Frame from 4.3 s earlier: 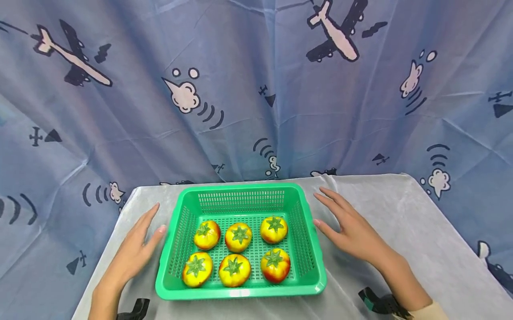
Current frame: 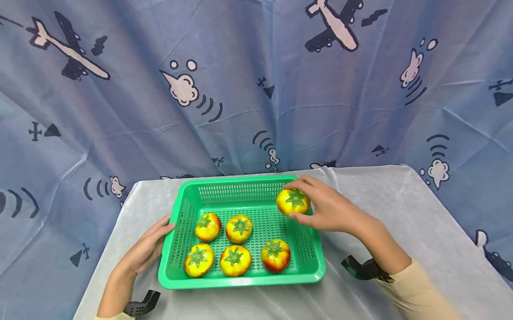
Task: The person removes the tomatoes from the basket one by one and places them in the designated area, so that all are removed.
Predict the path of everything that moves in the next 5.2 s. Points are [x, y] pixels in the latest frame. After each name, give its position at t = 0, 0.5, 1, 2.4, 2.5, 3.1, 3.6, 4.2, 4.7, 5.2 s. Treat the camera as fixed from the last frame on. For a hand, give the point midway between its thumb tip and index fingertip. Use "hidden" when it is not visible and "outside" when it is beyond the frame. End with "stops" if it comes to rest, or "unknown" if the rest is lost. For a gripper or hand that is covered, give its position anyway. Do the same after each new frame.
yellow-red tomato: [293, 202] [313, 196] [333, 197] [338, 202] [338, 202] [334, 204] stops
right hand: [296, 202] [316, 196] [336, 197] [341, 198] [341, 199] [337, 199] [338, 201] [340, 201] [344, 196] [346, 193]

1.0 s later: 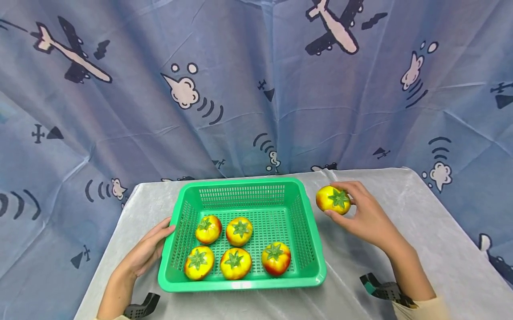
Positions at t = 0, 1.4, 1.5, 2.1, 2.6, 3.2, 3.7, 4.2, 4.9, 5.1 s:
right hand: [336, 199] [342, 201] [341, 202] [338, 202] [338, 204] [340, 203] [344, 199] [347, 195] [339, 190] [335, 190]

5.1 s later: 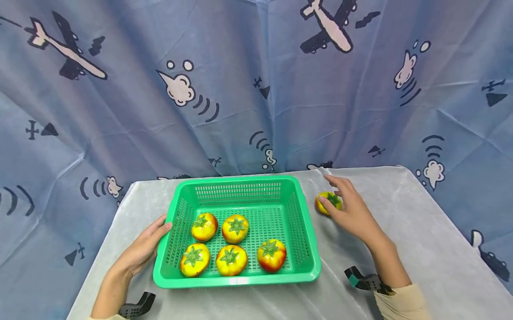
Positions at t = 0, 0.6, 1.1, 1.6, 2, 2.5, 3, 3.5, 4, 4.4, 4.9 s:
right hand: [330, 187] [316, 191] [300, 192] [283, 193] [264, 198] [251, 203] [242, 217] [237, 228] stops

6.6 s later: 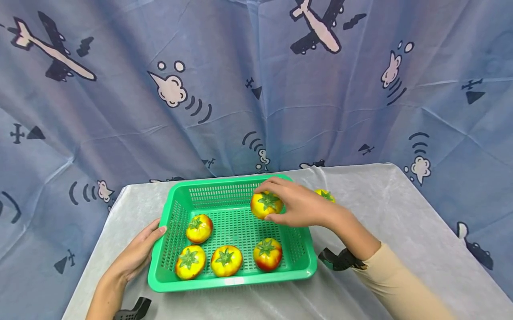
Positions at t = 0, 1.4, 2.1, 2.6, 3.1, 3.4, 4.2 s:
yellow-red tomato: [266, 204] [324, 193] [340, 189] [349, 189] [349, 193] [348, 197] [347, 199]
right hand: [269, 206] [327, 194] [343, 189] [353, 189] [354, 192] [352, 195] [351, 197]

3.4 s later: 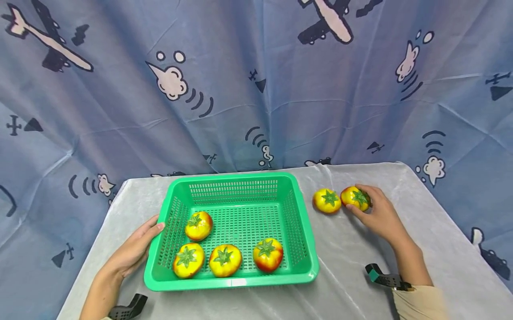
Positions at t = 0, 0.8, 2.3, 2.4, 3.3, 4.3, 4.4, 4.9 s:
right hand: [359, 196] [357, 198] [356, 189] [353, 186] [313, 180] [261, 192] [255, 194] [231, 202]

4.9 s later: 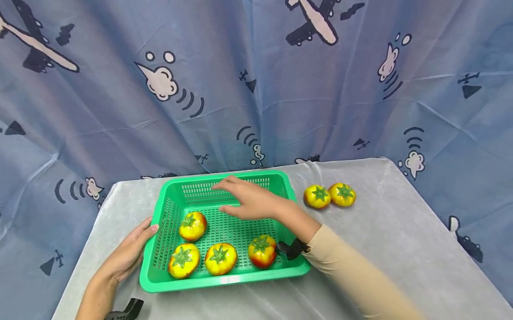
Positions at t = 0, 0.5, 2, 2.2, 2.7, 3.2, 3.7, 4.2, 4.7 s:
yellow-red tomato: [192, 226] [192, 226] [191, 228] [190, 229] [192, 224] [208, 218] [234, 204] [257, 199] [295, 197]
right hand: [224, 200] [202, 210] [196, 228] [196, 227] [196, 223] [213, 217] [241, 203] [264, 199] [302, 196]

